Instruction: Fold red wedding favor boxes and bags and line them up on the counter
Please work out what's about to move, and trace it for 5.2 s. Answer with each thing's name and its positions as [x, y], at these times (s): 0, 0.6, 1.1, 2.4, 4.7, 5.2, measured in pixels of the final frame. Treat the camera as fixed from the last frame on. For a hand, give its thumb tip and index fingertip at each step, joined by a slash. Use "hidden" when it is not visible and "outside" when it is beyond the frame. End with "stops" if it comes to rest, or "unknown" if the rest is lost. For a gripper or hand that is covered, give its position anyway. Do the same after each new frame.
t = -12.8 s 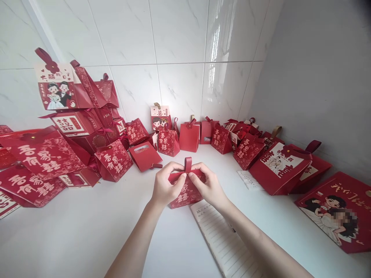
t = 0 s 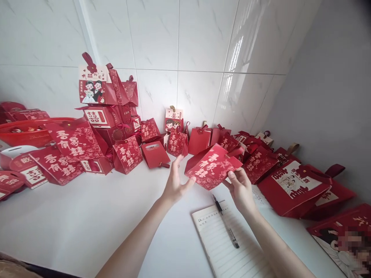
red floral favor box with gold characters: [213, 168] [217, 169] [210, 174] [205, 171] hidden hidden
clear pen with black grip: [225, 222] [225, 222] [225, 222] [225, 222] hidden [217, 215]
left hand: [195, 178]/[184, 157] [206, 187]/[197, 163] [199, 178]/[202, 168] [202, 178]/[189, 159] unknown
right hand: [228, 171]/[229, 170] [231, 171]/[232, 171] [221, 169]/[220, 180] [220, 172]/[214, 173] unknown

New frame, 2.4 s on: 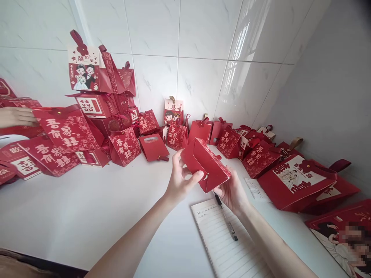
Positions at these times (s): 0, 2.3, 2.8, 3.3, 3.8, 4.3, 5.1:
clear pen with black grip: [226, 217] hidden [219, 214] [244, 208] [236, 200] [228, 195] [226, 195]

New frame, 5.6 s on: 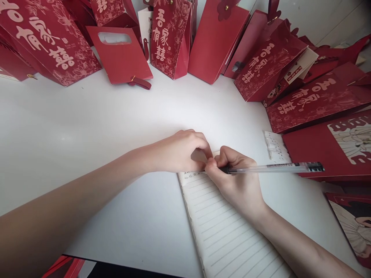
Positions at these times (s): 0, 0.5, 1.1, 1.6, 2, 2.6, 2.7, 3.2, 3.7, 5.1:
plain red favor box with window: [121, 54] [121, 54] [121, 54] [121, 54] [121, 54] [121, 54] [121, 54] [121, 54] [113, 52] [77, 46]
lined notepad: [230, 229] [230, 229] [230, 229] [230, 229] [230, 229] [214, 188] [216, 186] [227, 215] stops
left hand: [205, 164]/[211, 166] [204, 163]/[210, 166] [204, 164]/[209, 167] [202, 152]/[210, 154] [179, 121]/[188, 123] [193, 180]/[206, 142] [196, 169]/[203, 140] [120, 97]/[123, 91] [123, 97]/[126, 89] unknown
right hand: [212, 160]/[228, 174] [211, 160]/[228, 174] [210, 161]/[228, 175] [232, 145]/[238, 140] [261, 127]/[256, 132] [237, 131]/[227, 145] [237, 131]/[228, 146] [235, 131]/[228, 147] [234, 132]/[228, 146] [238, 131]/[230, 145]

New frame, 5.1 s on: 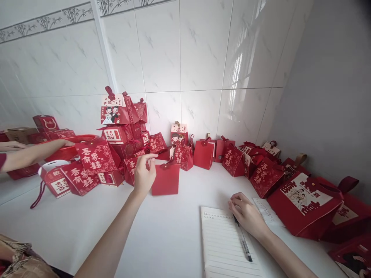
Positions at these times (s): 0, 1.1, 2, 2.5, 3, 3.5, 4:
plain red favor box with window: [165, 178] [190, 215] [197, 208] [200, 212] [203, 213] stops
left hand: [153, 161]/[156, 157] [183, 169]/[193, 171] [195, 186]/[195, 184] [196, 192]/[205, 185] [200, 190]/[207, 184] [197, 186]/[203, 182] [200, 193]/[209, 190]
right hand: [229, 200]/[232, 212] [186, 204]/[185, 173] [195, 174]/[198, 186] [206, 191]/[207, 194] [209, 192]/[209, 194] stops

